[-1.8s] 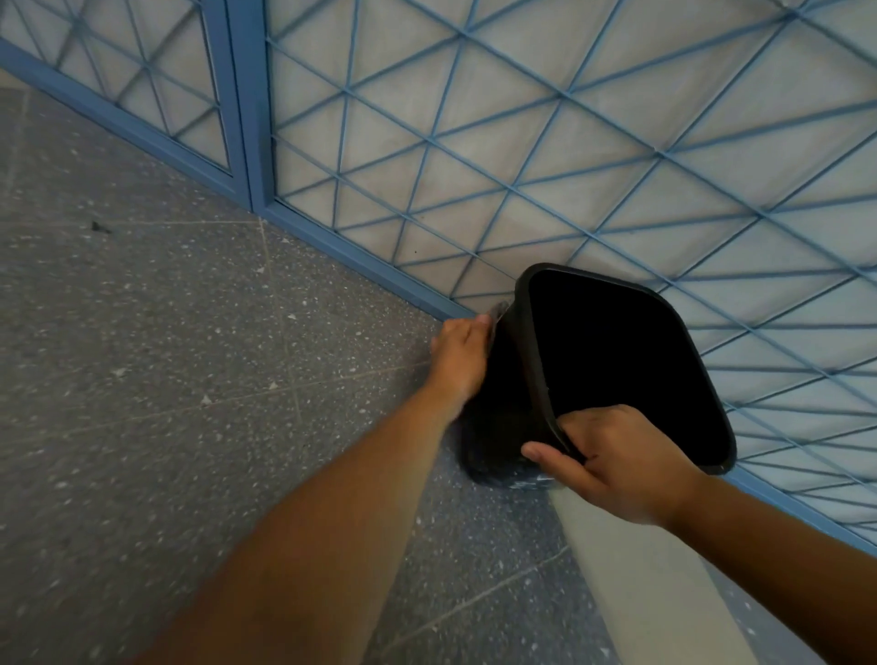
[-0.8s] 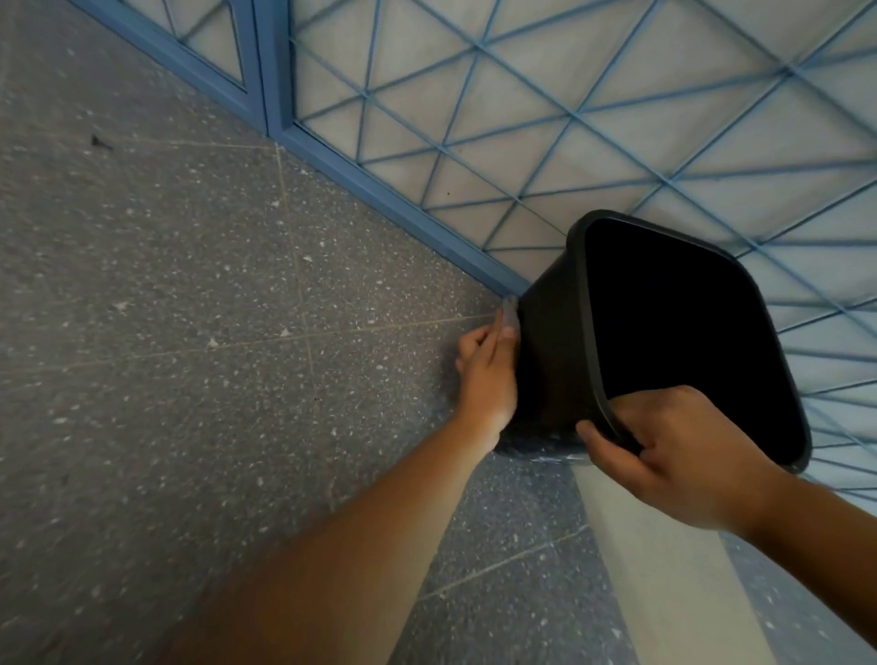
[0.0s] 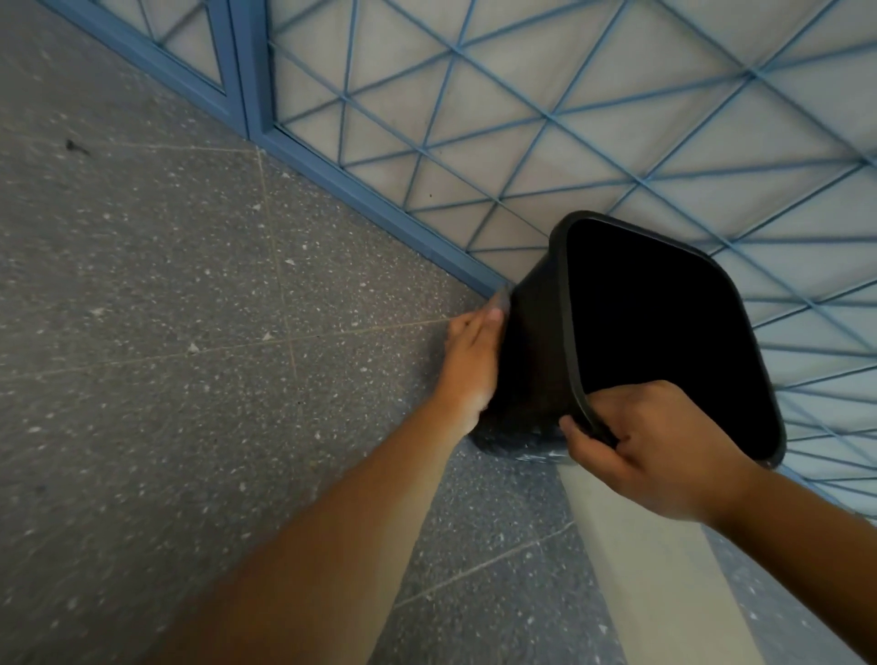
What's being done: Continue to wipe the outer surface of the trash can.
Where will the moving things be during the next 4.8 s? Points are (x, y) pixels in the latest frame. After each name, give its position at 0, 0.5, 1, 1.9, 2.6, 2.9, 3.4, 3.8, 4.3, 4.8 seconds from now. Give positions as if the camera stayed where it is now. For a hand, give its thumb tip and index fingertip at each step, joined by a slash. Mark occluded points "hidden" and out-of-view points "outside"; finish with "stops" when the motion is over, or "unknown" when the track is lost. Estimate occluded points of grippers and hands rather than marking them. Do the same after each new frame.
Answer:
black plastic trash can: (628, 343) (631, 347) (638, 352) (642, 354) (642, 352) (644, 351) (642, 351) (642, 348) (633, 354) (631, 356)
gray cleaning cloth: (497, 306) (487, 319) (486, 354) (502, 301) (507, 287) (511, 280) (515, 282) (498, 305) (478, 424) (487, 377)
left hand: (492, 312)/(499, 312) (486, 322)/(490, 327) (486, 324)/(494, 337) (498, 309)/(503, 303) (502, 289)/(510, 285) (508, 288)/(511, 292) (511, 287)/(528, 274) (499, 308)/(501, 302) (468, 375)/(466, 400) (486, 383)/(490, 385)

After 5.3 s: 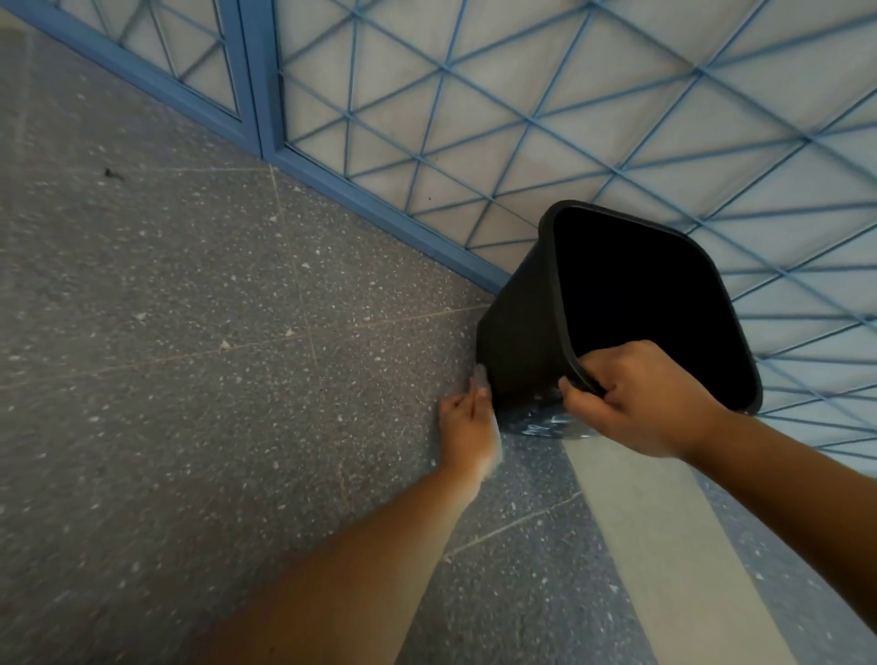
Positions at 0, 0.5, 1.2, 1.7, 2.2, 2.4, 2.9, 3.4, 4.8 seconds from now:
gray cleaning cloth: (486, 398) (492, 372) (492, 348) (497, 370) (505, 339) (484, 365) (480, 424) (524, 269) (464, 403)
left hand: (482, 383)/(484, 388) (487, 376)/(492, 377) (488, 350)/(493, 359) (493, 373)/(500, 380) (500, 351)/(517, 365) (485, 362)/(500, 386) (475, 355)/(488, 389) (522, 285)/(543, 285) (465, 348)/(473, 379)
right hand: (559, 385)/(610, 409) (560, 386)/(608, 412) (559, 382)/(602, 408) (560, 383)/(601, 408) (559, 385)/(600, 412) (563, 384)/(603, 408) (562, 387)/(601, 409) (563, 387)/(603, 405) (563, 386)/(594, 399)

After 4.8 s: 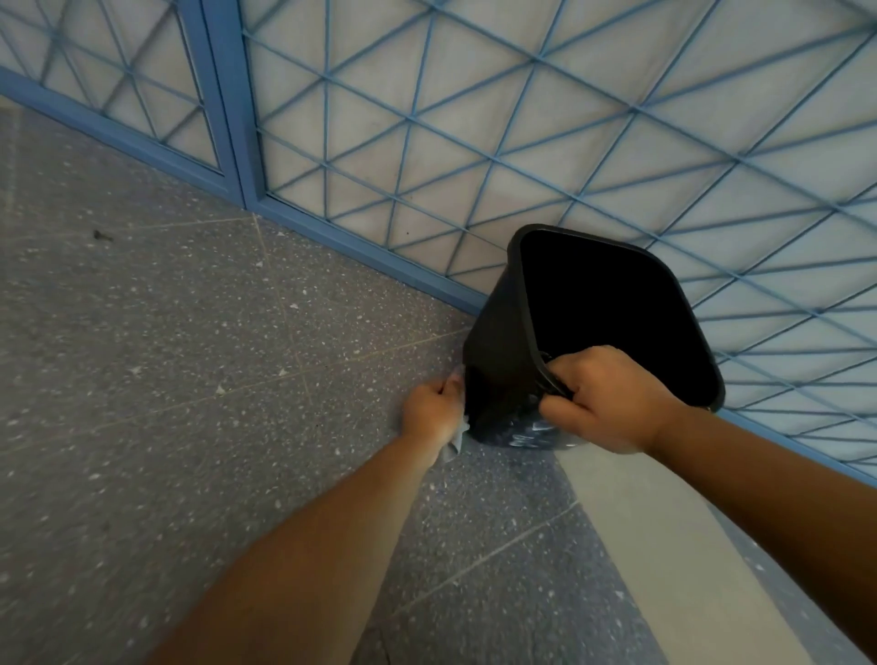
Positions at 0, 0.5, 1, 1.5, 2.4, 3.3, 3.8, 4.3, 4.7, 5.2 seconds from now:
black plastic trash can: (586, 335) (592, 358) (629, 401) (607, 373) (609, 361) (610, 345) stops
gray cleaning cloth: (456, 425) (439, 420) (450, 400) (443, 369) (518, 338) (508, 275) (505, 289) (507, 300) (496, 303) (499, 290)
left hand: (452, 372)/(462, 400) (425, 364)/(434, 376) (440, 342)/(425, 344) (431, 351)/(430, 340) (526, 358)/(525, 337) (514, 281)/(524, 286) (512, 298)/(524, 298) (516, 308)/(514, 286) (503, 311)/(510, 298) (504, 303)/(517, 302)
right hand: (543, 400)/(574, 409) (628, 422)/(630, 411) (566, 384)/(598, 398) (543, 346)/(543, 332) (547, 405)/(579, 435) (544, 402)/(579, 427) (542, 402)/(579, 424) (542, 400)/(576, 424) (543, 396)/(586, 423) (540, 392)/(583, 418)

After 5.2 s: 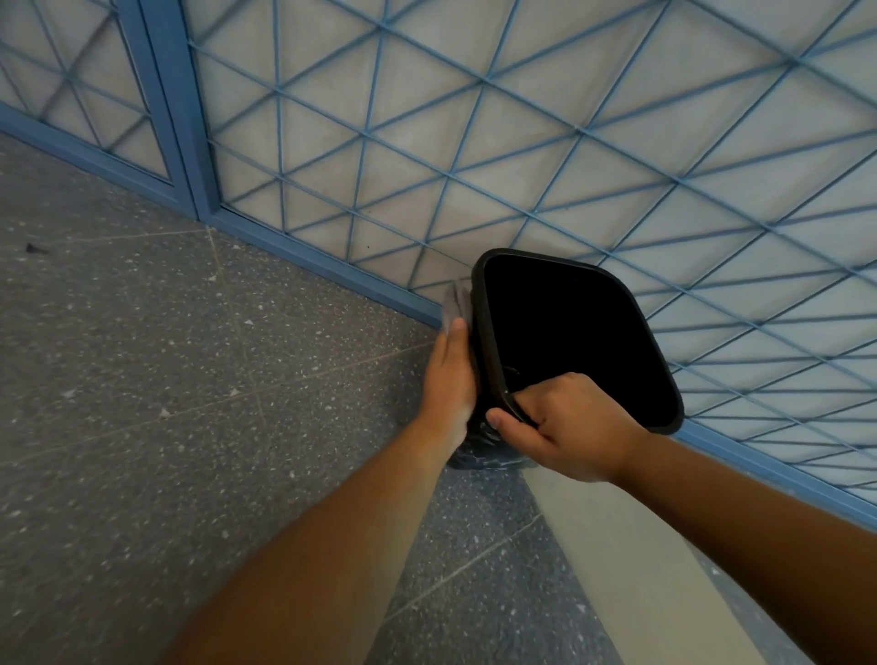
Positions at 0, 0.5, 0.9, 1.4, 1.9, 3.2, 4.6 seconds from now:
gray cleaning cloth: (456, 306) (458, 285) (458, 311) (455, 297) (455, 306) (455, 311) (476, 379)
left hand: (461, 320)/(475, 317) (469, 300)/(485, 303) (463, 328)/(477, 320) (457, 312)/(479, 308) (456, 318)/(475, 317) (461, 321)/(477, 317) (486, 399)/(473, 364)

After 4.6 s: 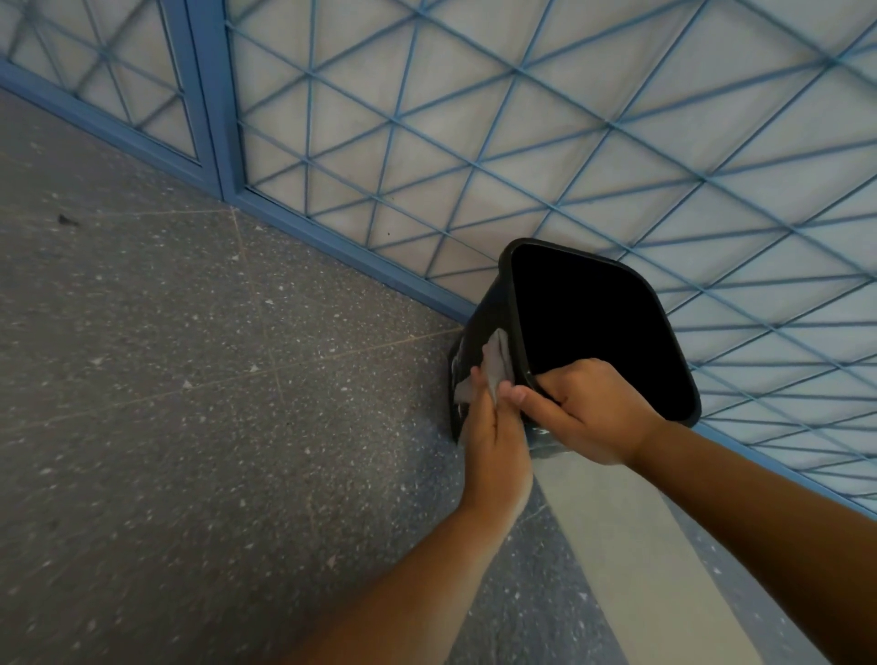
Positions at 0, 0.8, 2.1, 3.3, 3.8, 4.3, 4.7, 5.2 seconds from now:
gray cleaning cloth: (493, 365) (495, 364) (488, 383) (480, 388) (498, 364) (481, 379) (498, 363) (490, 366)
left hand: (503, 384)/(491, 350) (507, 381)/(491, 345) (502, 395)/(481, 368) (490, 398)/(486, 373) (514, 391)/(507, 370) (489, 394)/(489, 372) (508, 388)/(503, 362) (496, 385)/(494, 358)

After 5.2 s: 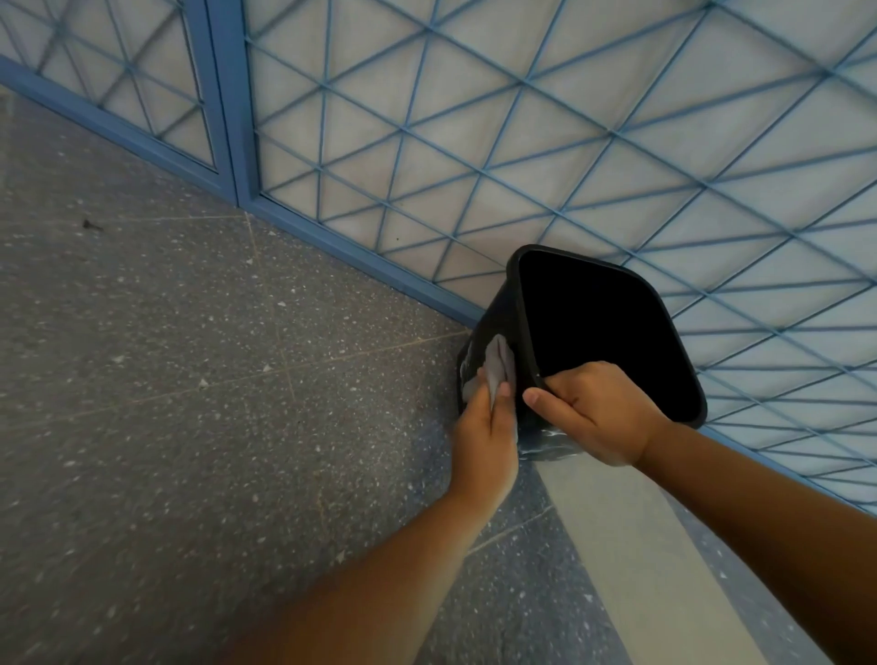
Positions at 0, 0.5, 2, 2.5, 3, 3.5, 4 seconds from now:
black plastic trash can: (577, 351) (580, 353) (554, 333) (560, 335) (564, 337) stops
gray cleaning cloth: (496, 367) (497, 392) (466, 316) (473, 308) (466, 317) stops
left hand: (503, 385)/(500, 359) (509, 411)/(502, 381) (469, 324)/(469, 326) (472, 321)/(485, 318) (467, 332)/(483, 327) (469, 334)/(472, 326) (468, 329)/(476, 324)
right hand: (528, 387)/(563, 419) (529, 388)/(562, 420) (510, 348)/(525, 383) (507, 352)/(523, 383) stops

